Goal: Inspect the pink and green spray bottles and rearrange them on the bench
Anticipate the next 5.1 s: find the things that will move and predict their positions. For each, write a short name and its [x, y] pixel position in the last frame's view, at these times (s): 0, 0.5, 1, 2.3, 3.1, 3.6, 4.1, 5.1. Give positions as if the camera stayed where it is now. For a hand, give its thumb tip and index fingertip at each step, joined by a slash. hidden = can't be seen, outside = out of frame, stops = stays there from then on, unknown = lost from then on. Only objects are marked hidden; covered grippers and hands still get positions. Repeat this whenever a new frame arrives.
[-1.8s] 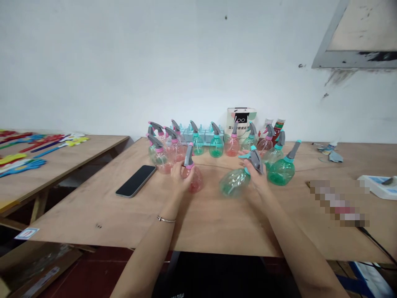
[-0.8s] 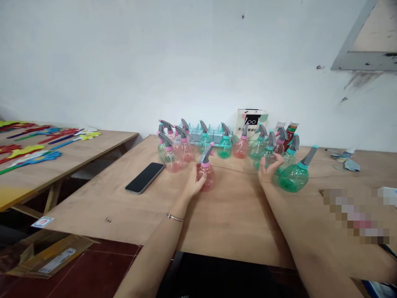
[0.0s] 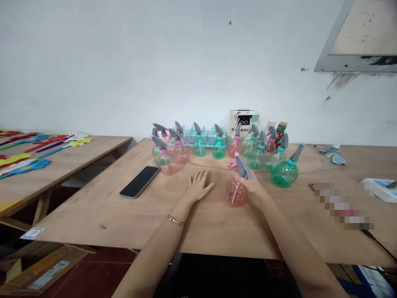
pink spray bottle: [237, 189] [238, 199] [242, 207] [236, 195] [299, 191] [300, 190] stops
pink spray bottle: [167, 161] [167, 161] [165, 159] [169, 159] [199, 165] [219, 178] [226, 189] [234, 212]
left hand: [214, 183]/[210, 172] [207, 176]/[202, 168] [180, 164]/[155, 161] [179, 165]/[163, 164] [206, 174]/[195, 165] [223, 191]/[215, 174] unknown
right hand: [231, 176]/[230, 168] [240, 178]/[230, 174] [244, 181]/[234, 181] [243, 171]/[236, 171] [302, 171]/[305, 165] [298, 186]/[331, 176] [221, 179]/[223, 162] [235, 174]/[226, 179]

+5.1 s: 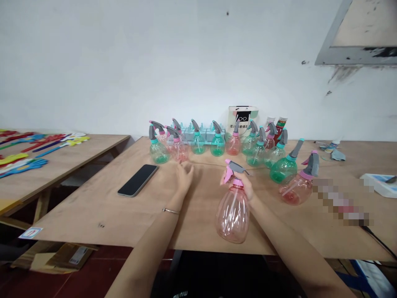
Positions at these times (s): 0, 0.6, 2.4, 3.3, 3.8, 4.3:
pink spray bottle: [233, 210] [233, 214] [265, 165] [262, 162] stops
pink spray bottle: [179, 149] [179, 149] [198, 160] [228, 187] [233, 214] [227, 208]
left hand: [194, 167]/[185, 159] [188, 154]/[167, 150] [207, 170]/[193, 161] [213, 178]/[208, 167] [214, 185]/[211, 172] unknown
right hand: [234, 172]/[226, 177] [231, 177]/[221, 179] [261, 152]/[285, 144] [238, 158]/[227, 151] [231, 176]/[223, 174] [228, 173]/[223, 172]

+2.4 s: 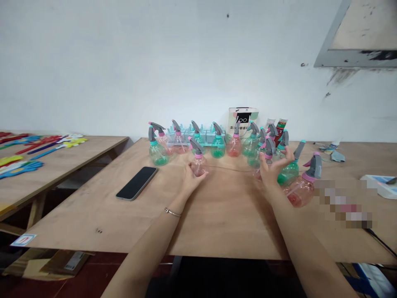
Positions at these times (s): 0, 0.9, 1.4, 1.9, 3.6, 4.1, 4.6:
pink spray bottle: [198, 162] [229, 190] [236, 219] [230, 211] [234, 183] [272, 180] [272, 182]
green spray bottle: [158, 151] [158, 151] [158, 151] [158, 151] [165, 154] [199, 170] [206, 175]
left hand: [207, 172]/[193, 163] [213, 180]/[208, 169] [214, 187]/[211, 173] unknown
right hand: [261, 153]/[285, 145] [239, 159]/[228, 152] [232, 178]/[225, 177] [229, 176]/[224, 174] [233, 165]/[234, 164] [274, 159]/[277, 158] [273, 164]/[311, 157]

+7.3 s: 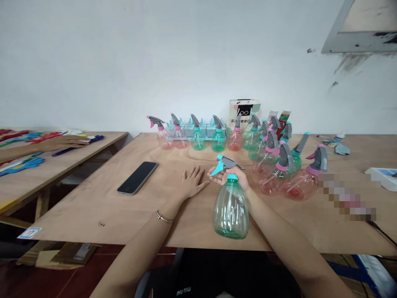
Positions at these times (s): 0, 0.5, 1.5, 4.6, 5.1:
green spray bottle: [231, 205] [224, 206] [240, 146] stops
green spray bottle: [218, 138] [218, 138] [218, 138] [226, 204] [227, 208]
left hand: [207, 181]/[204, 170] [208, 181]/[204, 169] [207, 177]/[201, 167] [204, 142]/[190, 132] [204, 142]/[195, 134]
right hand: [227, 171]/[218, 163] [223, 173]/[214, 166] [232, 145]/[248, 138] [226, 170]/[218, 169] [226, 172]/[219, 173]

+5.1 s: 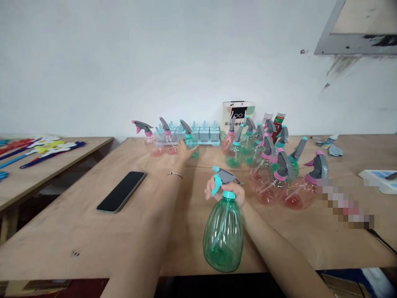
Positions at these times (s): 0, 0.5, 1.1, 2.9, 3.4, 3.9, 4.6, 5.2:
green spray bottle: [223, 230] [219, 208] [241, 170] stops
green spray bottle: [190, 144] [191, 174] [197, 193] [218, 226] [220, 234] [215, 226] [211, 223] [244, 190]
pink spray bottle: [170, 142] [170, 142] [170, 142] [169, 141] [173, 145] [181, 158] [183, 164] [185, 171]
left hand: [197, 147]/[187, 139] [198, 180]/[191, 164] [201, 205]/[199, 179] [177, 139]/[165, 131] [181, 149]/[170, 139] [189, 166]/[179, 154] unknown
right hand: [221, 187]/[213, 187] [233, 171]/[223, 169] [241, 150]/[242, 146] [223, 186]/[215, 184] [218, 193]/[203, 188] [215, 189]/[205, 186] [213, 188]/[204, 185] [241, 171]/[244, 166]

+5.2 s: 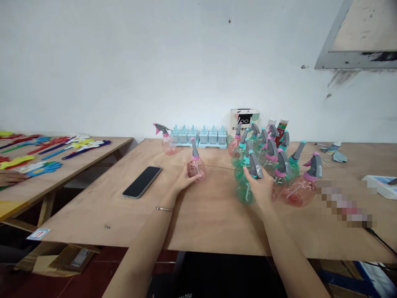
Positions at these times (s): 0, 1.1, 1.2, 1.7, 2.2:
pink spray bottle: [196, 167] [213, 190] [219, 195] [212, 201] [213, 206]
left hand: [202, 175]/[196, 161] [186, 168]/[194, 163] [196, 169]/[192, 165] [201, 179]/[195, 170] [195, 170]/[190, 166]
right hand: [245, 168]/[248, 164] [218, 161]/[214, 158] [220, 164]/[216, 163] [215, 167]/[212, 168] [214, 168]/[208, 170]

